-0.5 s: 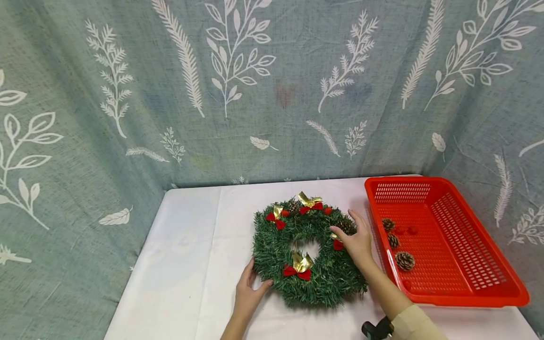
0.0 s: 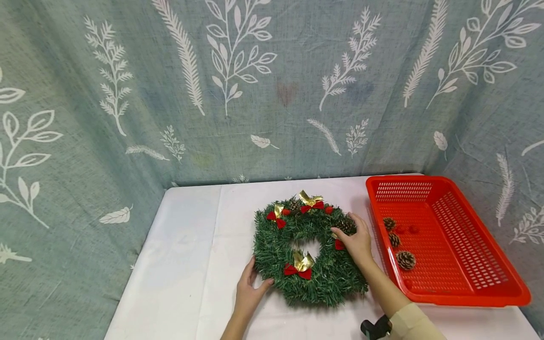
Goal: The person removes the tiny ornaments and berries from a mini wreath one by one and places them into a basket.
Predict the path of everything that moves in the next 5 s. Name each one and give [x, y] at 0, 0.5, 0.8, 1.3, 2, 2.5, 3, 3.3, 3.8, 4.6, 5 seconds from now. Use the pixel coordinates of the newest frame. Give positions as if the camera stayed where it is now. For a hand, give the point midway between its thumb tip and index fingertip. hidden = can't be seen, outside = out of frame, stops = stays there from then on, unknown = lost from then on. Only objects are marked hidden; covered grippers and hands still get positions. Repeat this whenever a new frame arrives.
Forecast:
small brown pine cone: [346, 225] [347, 225] [347, 226] [350, 228] [350, 227] [349, 227] [348, 227] [348, 226] [349, 226] [361, 224] [373, 222]
right hand: [330, 220] [330, 220] [330, 220] [330, 222] [328, 223] [328, 223] [327, 224] [327, 223] [328, 222] [343, 221] [356, 217]

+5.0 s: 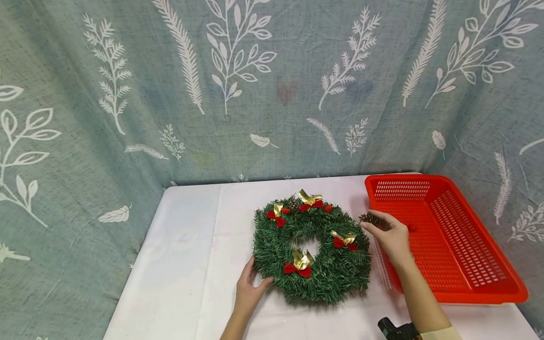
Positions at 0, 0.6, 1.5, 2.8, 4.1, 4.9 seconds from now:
small brown pine cone: [372, 220] [392, 221] [418, 229] [415, 236] [409, 241] [412, 243]
right hand: [355, 216] [374, 216] [401, 223] [400, 235] [397, 237] [390, 226]

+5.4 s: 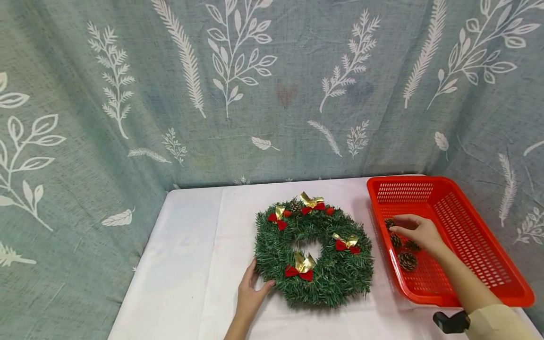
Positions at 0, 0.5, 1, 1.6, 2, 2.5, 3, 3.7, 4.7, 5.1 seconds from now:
right hand: [382, 223] [379, 222] [371, 221] [357, 215] [349, 212] [340, 206] [331, 201] [324, 199] [319, 208] [319, 211]

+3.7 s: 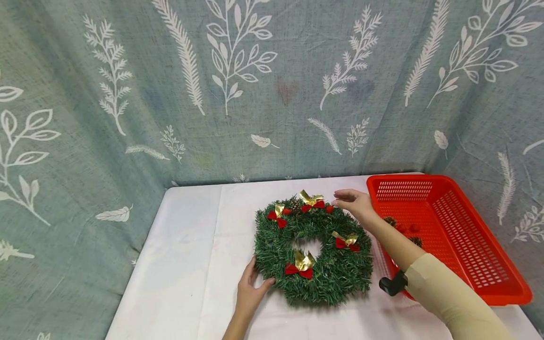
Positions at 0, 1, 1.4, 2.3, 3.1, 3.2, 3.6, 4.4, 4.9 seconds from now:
small red berry ornament: [330, 209] [330, 209] [329, 209] [329, 209] [332, 206] [332, 206] [333, 204] [345, 205] [356, 206]
right hand: [324, 197] [319, 206] [318, 209] [317, 208] [320, 206] [320, 205] [320, 204] [333, 204] [345, 206]

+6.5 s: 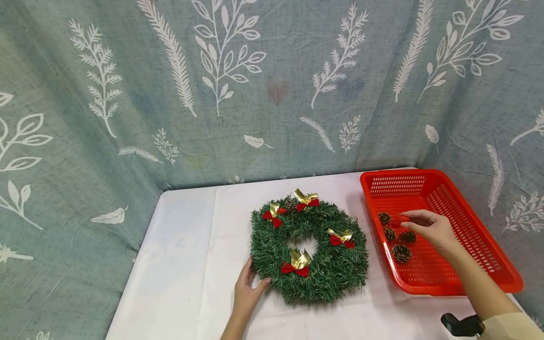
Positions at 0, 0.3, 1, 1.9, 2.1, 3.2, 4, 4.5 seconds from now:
small red berry ornament: [404, 219] [411, 224] [421, 235] [419, 254] stops
right hand: [390, 220] [399, 225] [410, 237] [408, 254] [408, 253] [406, 243] [398, 233] [394, 230]

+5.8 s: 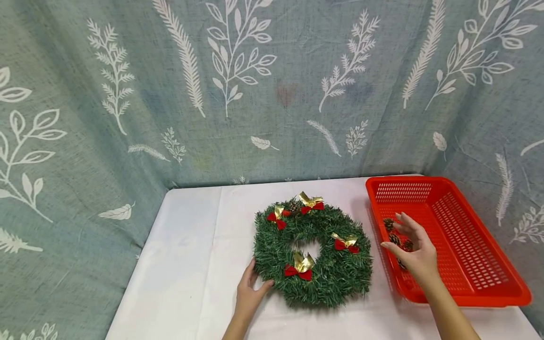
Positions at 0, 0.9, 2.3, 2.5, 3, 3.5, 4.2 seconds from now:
right hand: [381, 229] [355, 219] [308, 199] [304, 197] [292, 193] [284, 196] [281, 205]

